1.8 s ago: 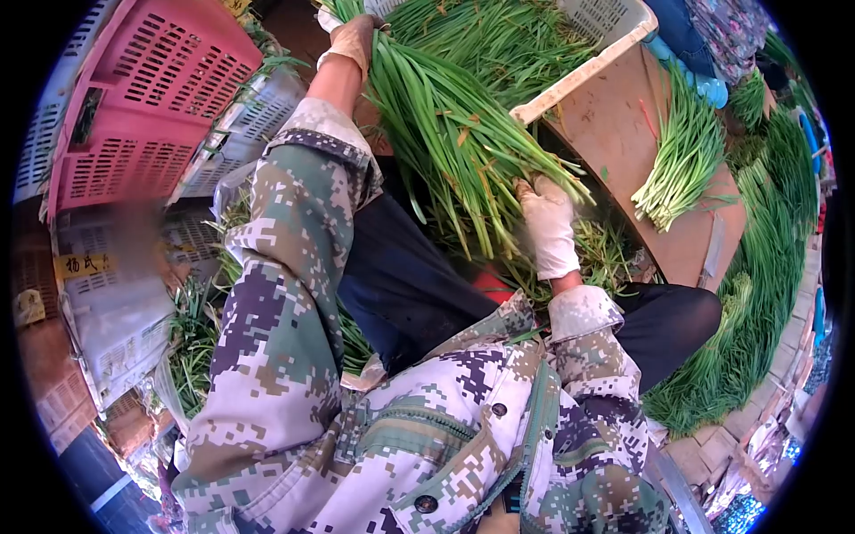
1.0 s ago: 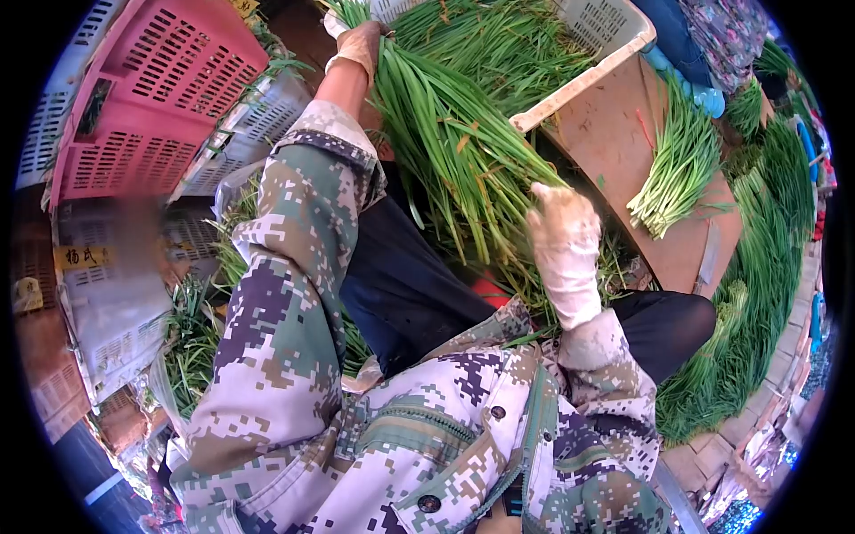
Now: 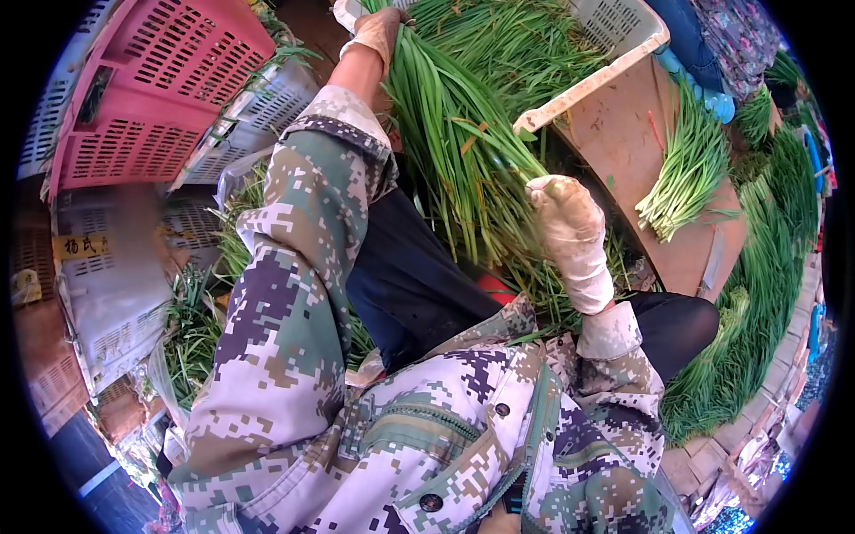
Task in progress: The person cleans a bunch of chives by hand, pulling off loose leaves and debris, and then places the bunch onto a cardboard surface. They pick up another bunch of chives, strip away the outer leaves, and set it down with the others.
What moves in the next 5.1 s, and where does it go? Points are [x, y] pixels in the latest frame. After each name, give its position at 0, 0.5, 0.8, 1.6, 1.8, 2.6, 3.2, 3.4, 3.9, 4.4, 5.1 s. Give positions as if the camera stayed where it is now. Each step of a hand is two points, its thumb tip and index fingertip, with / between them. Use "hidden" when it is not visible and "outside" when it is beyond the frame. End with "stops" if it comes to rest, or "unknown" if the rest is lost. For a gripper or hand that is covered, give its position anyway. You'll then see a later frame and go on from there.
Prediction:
bunch of green chives: [452, 123] [463, 136] [453, 137] [448, 139] [440, 131] [435, 129] [425, 126] [439, 118] [518, 56] [504, 1] [574, 17]
left hand: [402, 15]/[408, 20] [394, 13]/[399, 18] [395, 11]/[399, 17] [393, 16]/[398, 20] [379, 12]/[382, 17] [382, 8]/[387, 12] [368, 9]/[379, 11] outside/[384, 0] outside unknown
right hand: [534, 200]/[535, 194] [565, 281]/[567, 274] [569, 218]/[561, 182] [556, 245]/[550, 238] [575, 284]/[572, 283] [520, 185]/[524, 172] [546, 217]/[542, 202] [521, 205]/[514, 197] [632, 192]/[624, 180] [666, 210]/[661, 199] [605, 171]/[623, 153]

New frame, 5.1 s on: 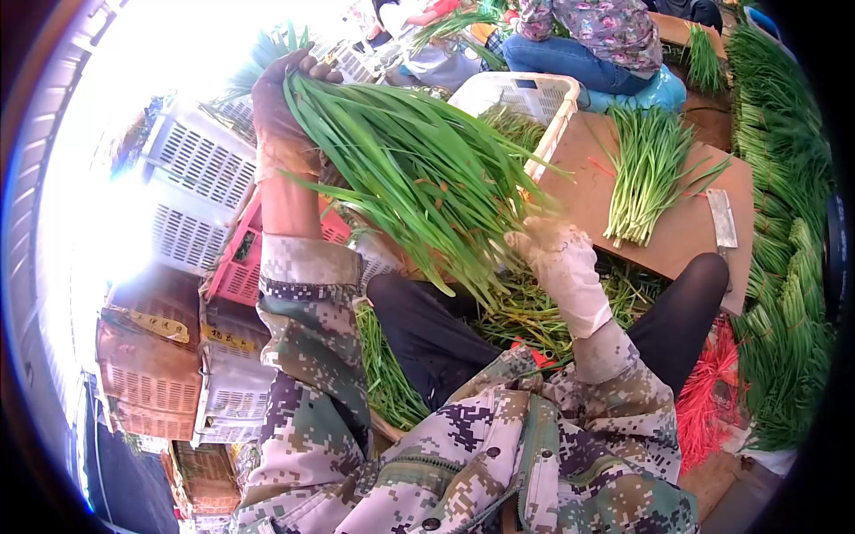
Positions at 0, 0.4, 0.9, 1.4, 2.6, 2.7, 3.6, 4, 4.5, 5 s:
bunch of green chives: [398, 158] [400, 158] [412, 170] [394, 179] [406, 172] [407, 173] [401, 187] [411, 196] [406, 199] [405, 202]
left hand: [298, 47]/[298, 62] [309, 54]/[306, 67] [315, 68]/[321, 77] [292, 76]/[299, 88] [309, 66]/[312, 76] [306, 66]/[309, 76] [311, 72]/[311, 83] [310, 83]/[313, 90] [310, 93]/[316, 98] [309, 99]/[313, 104]
right hand: [511, 233]/[529, 207] [498, 196]/[509, 191] [533, 190]/[527, 183] [554, 215]/[545, 223] [522, 201]/[513, 190] [515, 211]/[505, 197] [510, 257]/[499, 243] [517, 247]/[507, 241] [529, 236]/[519, 236] [528, 243]/[527, 258]

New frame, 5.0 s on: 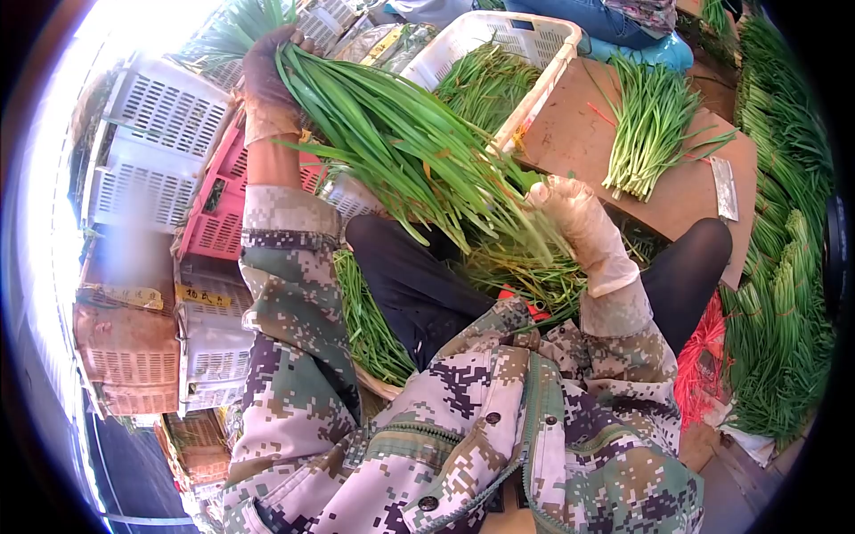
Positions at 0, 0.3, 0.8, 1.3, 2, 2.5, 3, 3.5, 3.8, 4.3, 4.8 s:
bunch of green chives: [394, 131] [391, 131] [339, 107] [338, 112] [364, 100] [386, 103] [395, 102] [400, 112] [407, 125] [410, 124] [395, 125]
left hand: [285, 24]/[290, 28] [284, 24]/[289, 29] [208, 39]/[209, 49] [215, 34]/[217, 43] outside/[256, 5] outside outside outside outside/[358, 17] [358, 8]/[361, 23] [337, 22]/[345, 37]
right hand: [535, 183]/[533, 200] [537, 194]/[537, 214] [545, 257]/[556, 255] [500, 198]/[502, 186] [474, 183]/[475, 175] [485, 163]/[488, 168] [493, 144]/[499, 156] [476, 131]/[489, 136] [480, 75]/[472, 93] [473, 115]/[472, 123] [493, 113]/[501, 135]

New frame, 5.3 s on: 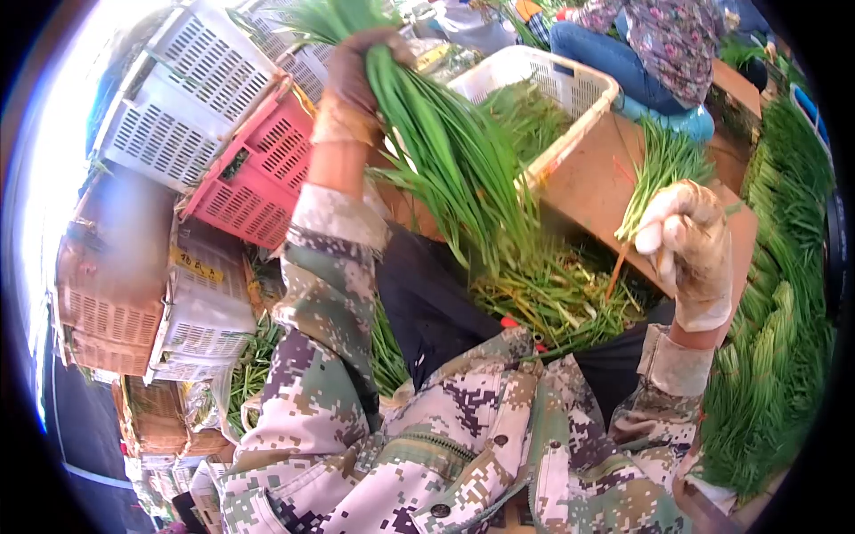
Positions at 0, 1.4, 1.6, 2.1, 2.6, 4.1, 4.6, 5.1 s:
bunch of green chives: [444, 140] [423, 114] [428, 114] [445, 124] [433, 113] [460, 113] [467, 122] [459, 144]
left hand: [386, 24]/[389, 35] outside/[289, 10] [291, 0]/[286, 15] [318, 6]/[307, 18] [298, 0]/[295, 13] outside/[316, 5] outside/[337, 7] outside/[382, 9]
right hand: [659, 215]/[644, 222] [494, 236]/[498, 205] [498, 239]/[509, 206] [531, 221]/[531, 212] [554, 275]/[550, 279] [544, 219]/[553, 202] [577, 211]/[566, 209] [570, 242]/[563, 241]

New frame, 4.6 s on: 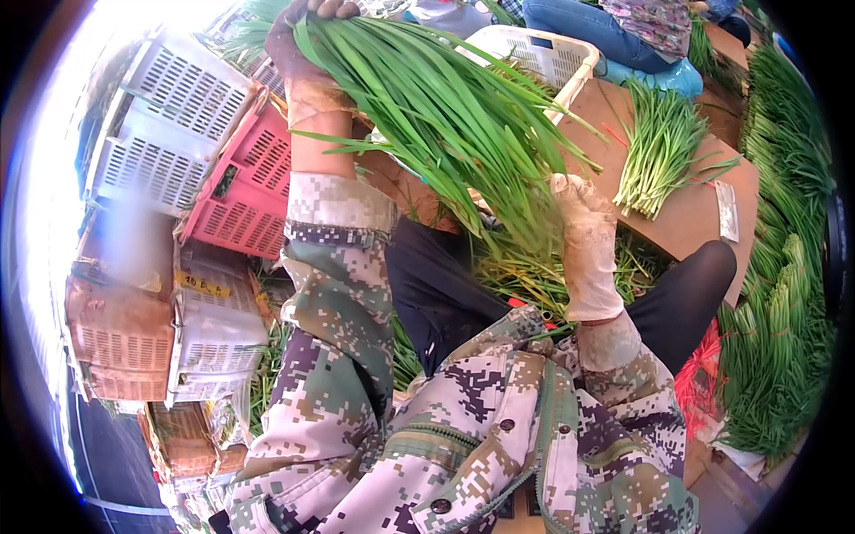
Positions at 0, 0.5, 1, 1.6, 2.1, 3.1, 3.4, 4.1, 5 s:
bunch of green chives: [434, 104] [431, 128] [400, 114] [392, 94] [400, 102] [401, 89] [392, 82] [401, 93] [407, 107]
left hand: [291, 1]/[287, 16] outside/[332, 9] [284, 12]/[287, 18] outside/[267, 2] outside outside outside outside outside/[264, 9]
right hand: [559, 177]/[549, 177] [556, 210]/[550, 211] [587, 263]/[588, 272] [529, 196]/[541, 173] [533, 209]/[529, 211] [535, 218]/[532, 221] [534, 204]/[516, 209] [528, 196]/[521, 187] [561, 203]/[552, 196]

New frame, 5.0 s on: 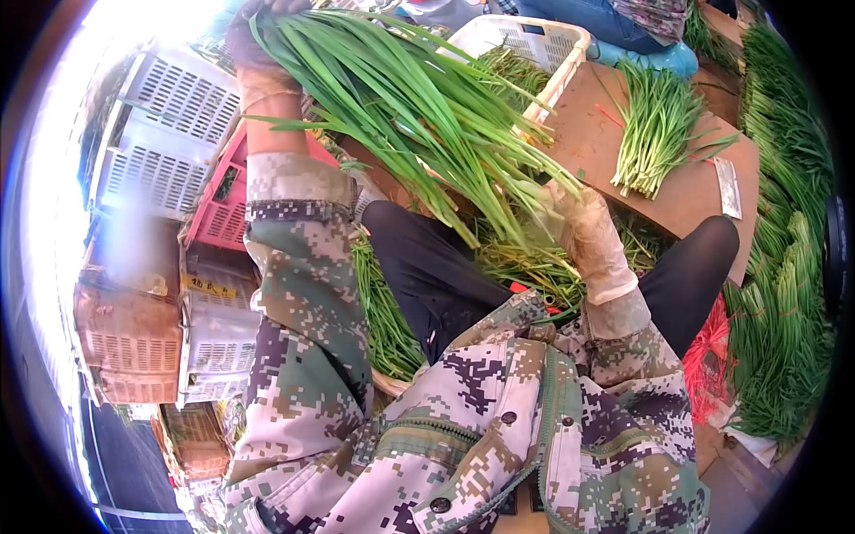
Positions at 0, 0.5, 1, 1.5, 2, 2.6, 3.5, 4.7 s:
bunch of green chives: [394, 96] [393, 102] [398, 106] [370, 90] [372, 84] [386, 82] [385, 98] [395, 109]
left hand: outside/[246, 13] outside/[271, 13] [274, 0]/[268, 12] [236, 3]/[240, 11] [242, 3]/[244, 14] outside/[237, 11] [242, 22]/[238, 39] [272, 32]/[275, 44]
right hand: [556, 184]/[546, 177] [572, 169]/[555, 157] [577, 175]/[564, 192] [531, 200]/[532, 193] [592, 166]/[591, 150] [573, 131]/[568, 130] [581, 230]/[583, 230] [499, 127]/[500, 113]

